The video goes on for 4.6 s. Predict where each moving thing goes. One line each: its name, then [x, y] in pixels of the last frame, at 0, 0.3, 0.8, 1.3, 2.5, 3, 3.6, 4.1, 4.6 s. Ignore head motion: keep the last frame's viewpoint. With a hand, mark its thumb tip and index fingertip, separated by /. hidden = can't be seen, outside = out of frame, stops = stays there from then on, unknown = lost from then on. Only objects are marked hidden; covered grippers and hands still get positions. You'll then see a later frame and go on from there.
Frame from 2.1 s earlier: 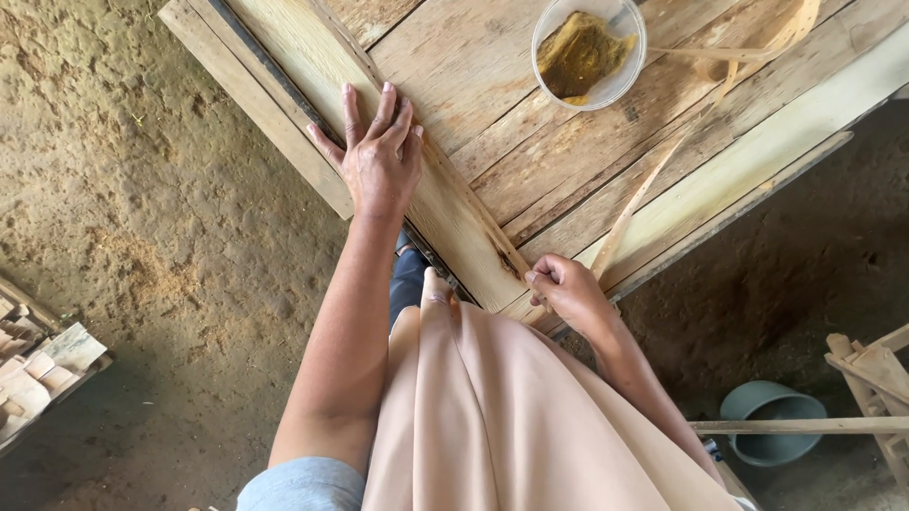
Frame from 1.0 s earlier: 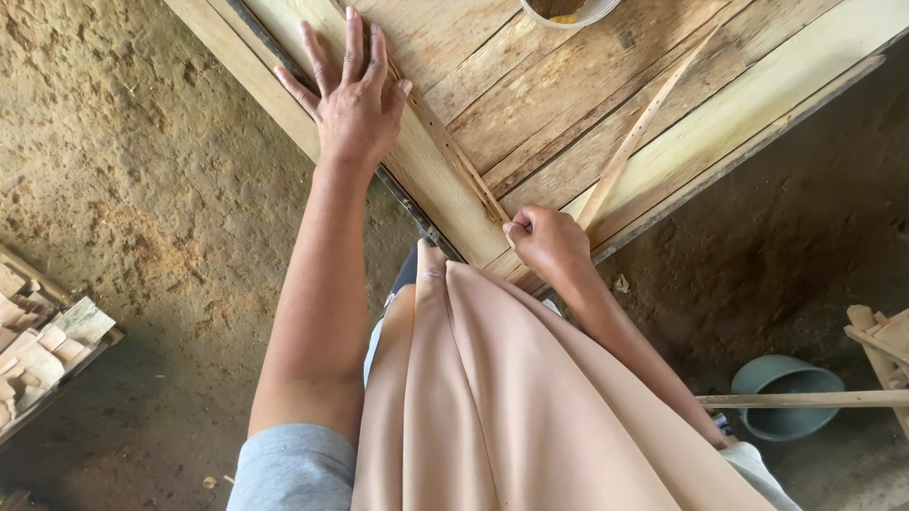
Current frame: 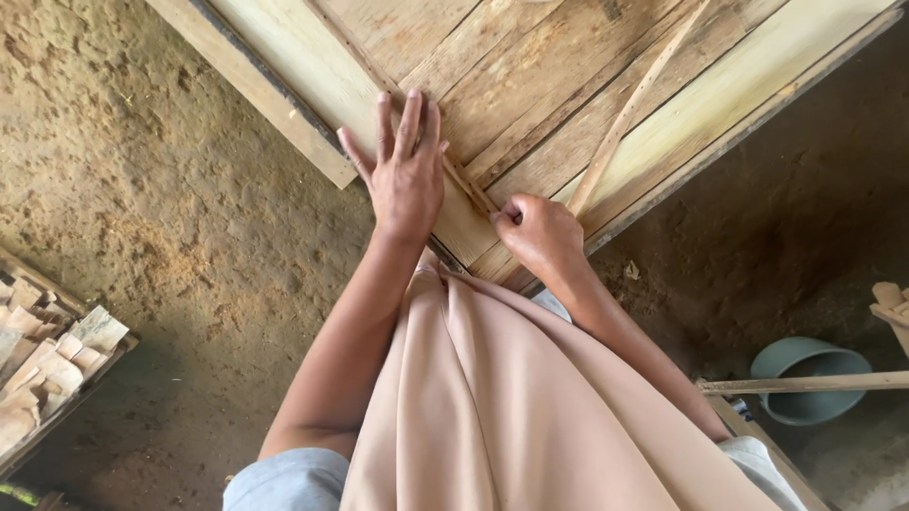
tan perforated paper tape strip: [622, 122] [617, 132] [635, 134] [625, 143] [663, 120] [660, 123] [735, 92] [777, 97] [756, 87]
left hand: [443, 144]/[435, 101] [472, 172]/[430, 103] [467, 176]/[444, 115] [478, 191]/[455, 140] [516, 235]/[479, 163] [525, 245]/[493, 172] [512, 254]/[495, 167] [463, 199]/[443, 146] [433, 133]/[376, 65]
right hand: [498, 217]/[501, 231] [500, 223]/[502, 232] [513, 243]/[518, 262] [508, 252]/[508, 262] [535, 255]/[530, 258] [532, 259]/[537, 260] [512, 263]/[514, 256] [509, 249]/[535, 201] [436, 176]/[480, 115]

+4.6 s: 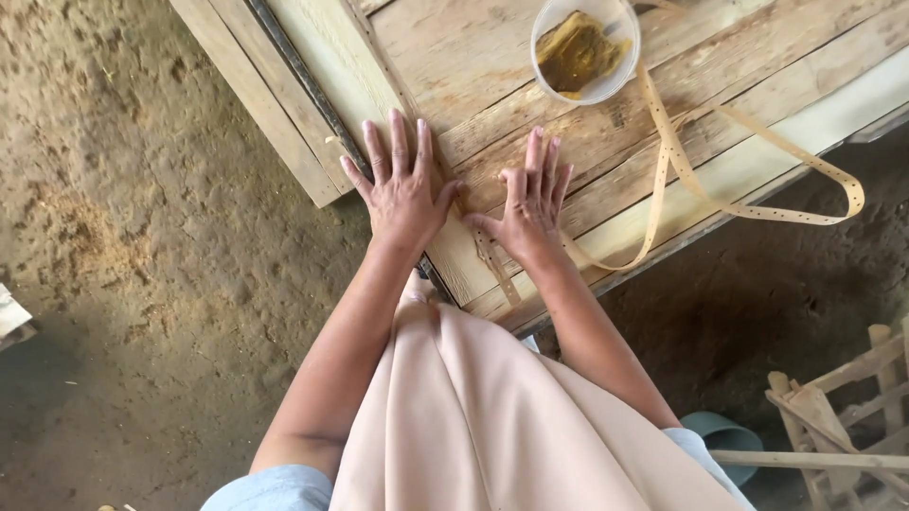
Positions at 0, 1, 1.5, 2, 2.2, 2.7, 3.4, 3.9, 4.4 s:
tan perforated paper tape strip: [724, 207] [743, 228] [719, 202] [674, 159] [647, 127] [485, 33] outside [628, 152] [651, 205]
left hand: [460, 187]/[424, 121] [460, 204]/[440, 168] [437, 166]/[422, 129] [401, 99]/[370, 37] [398, 88]/[378, 46] [349, 25]/outside outside [400, 164]/[378, 84] [445, 236]/[450, 180]
right hand: [457, 224]/[501, 180] [490, 245]/[508, 234] [401, 103]/[431, 77] [348, 22]/outside outside outside outside [378, 93]/[420, 42] [459, 204]/[476, 159]

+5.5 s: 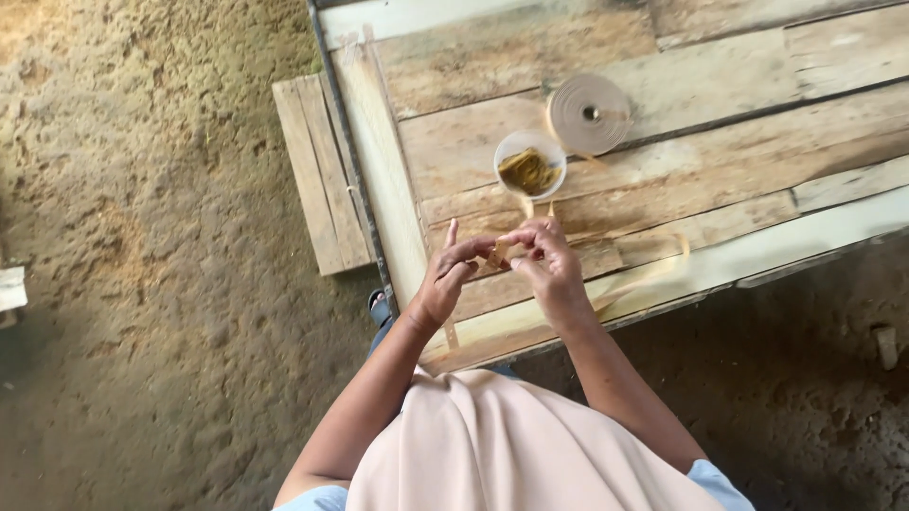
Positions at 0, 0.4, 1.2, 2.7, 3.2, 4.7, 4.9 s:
tan perforated paper tape strip: [611, 295] [558, 281] [547, 207] [611, 185] [587, 230] [579, 305] [582, 301]
left hand: [476, 263]/[502, 234] [515, 223]/[526, 203] [546, 186]/[532, 168] [498, 197]/[510, 210] [481, 270]/[499, 271] [432, 363]/[432, 328] [432, 363]/[432, 328]
right hand: [509, 265]/[501, 239] [559, 165]/[561, 135] [549, 129]/[542, 105] [556, 185]/[534, 158] [504, 244]/[491, 214] [437, 342]/[437, 345] [440, 342]/[443, 346]

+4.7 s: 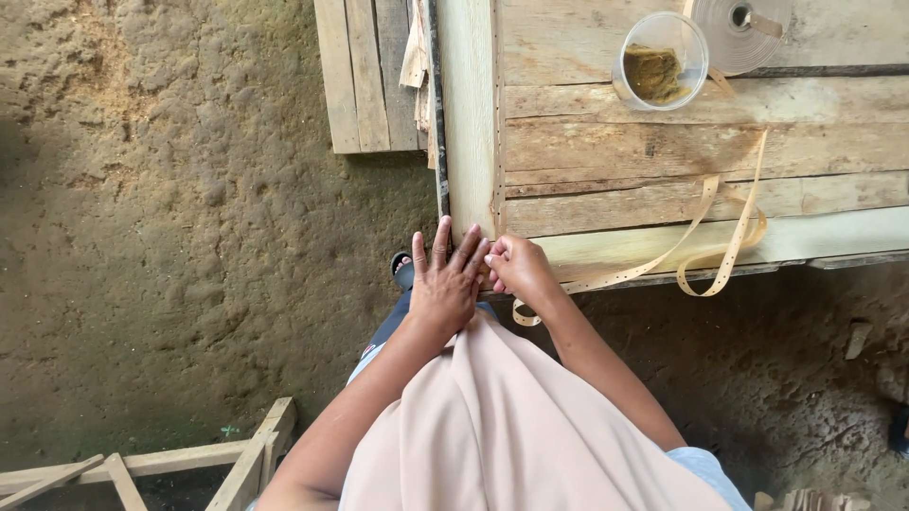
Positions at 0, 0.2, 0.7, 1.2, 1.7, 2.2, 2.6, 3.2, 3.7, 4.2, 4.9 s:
tan perforated paper tape strip: [668, 255] [670, 252] [683, 235] [650, 243] [727, 266] [704, 217] [697, 191] [657, 264] [627, 238] [615, 235] [626, 273]
left hand: [481, 280]/[488, 243] [480, 280]/[488, 243] [495, 257]/[490, 211] [480, 268]/[483, 268] [560, 198]/[561, 188] [685, 71]/[645, 31] [669, 90]/[644, 32] [567, 206]/[553, 153] [461, 301]/[470, 275] [463, 295]/[472, 269] [467, 289]/[465, 283]
right hand: [490, 259]/[488, 263] [490, 260]/[492, 264] [508, 225]/[515, 199] [484, 228]/[493, 223] [616, 147]/[629, 152] [699, 29]/outside [646, 77]/outside [597, 155]/[591, 139] [480, 248]/[487, 227] [488, 242]/[500, 213] [459, 196]/[457, 188]

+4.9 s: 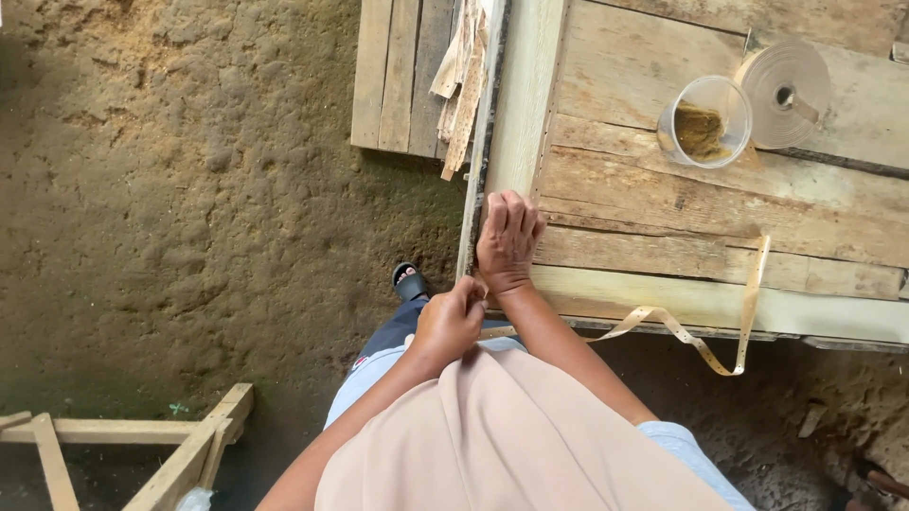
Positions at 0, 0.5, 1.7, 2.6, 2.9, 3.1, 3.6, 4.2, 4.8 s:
tan perforated paper tape strip: [646, 312] [670, 343] [543, 244] [797, 79] [759, 86] [766, 70] [768, 106] [713, 129] [690, 190]
left hand: [480, 301]/[479, 294] [455, 294]/[452, 281] [542, 265]/[514, 202] [711, 166]/[714, 187] [704, 149]/[706, 173] [701, 153]/[705, 179] [708, 145]/[707, 176] [669, 180]/[671, 207] [736, 217]/[743, 259]
right hand: [492, 207]/[492, 198] [494, 203]/[494, 189] [539, 248]/[542, 241] outside [802, 111]/[794, 116] [707, 160]/[686, 139] [695, 174]/[682, 135] [671, 199]/[661, 168] [683, 204]/[656, 170]

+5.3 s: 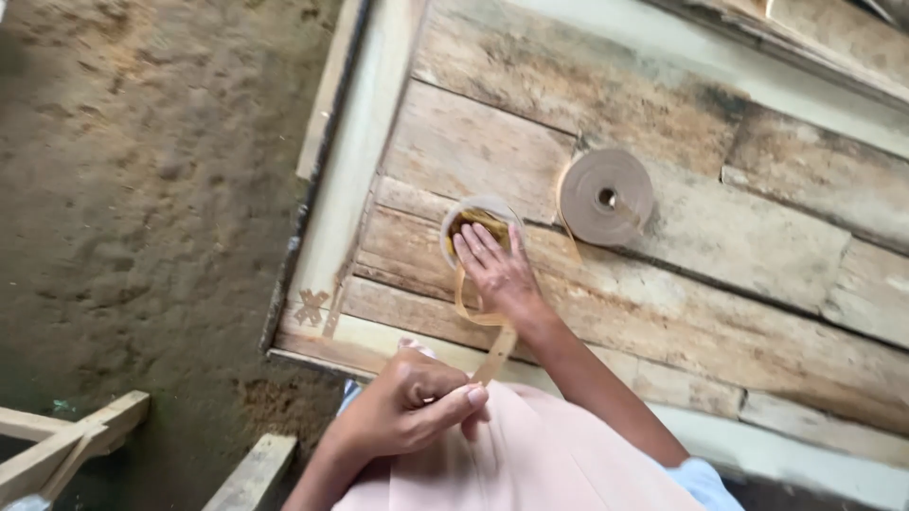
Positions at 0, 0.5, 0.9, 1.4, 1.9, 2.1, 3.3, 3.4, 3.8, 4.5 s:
tan perforated paper tape strip: [483, 319] [525, 387] [472, 437] [504, 408] [540, 437] [543, 431] [517, 431] stops
left hand: [487, 394]/[477, 428] [510, 408]/[528, 394] [488, 388]/[490, 330] [509, 355]/[526, 341] [573, 388]/[579, 328] [534, 350]/[545, 322] [522, 350]/[558, 329] [523, 349]/[558, 327] [527, 350]/[555, 325] [554, 341]/[561, 323]
right hand: [482, 288]/[457, 238] [493, 316]/[482, 278] [482, 389]/[483, 316] [492, 428]/[537, 367] [574, 380]/[570, 375] [584, 367]/[573, 371] [548, 351]/[540, 358] [548, 351]/[540, 359] [544, 353]/[535, 361] [539, 365]/[530, 376]

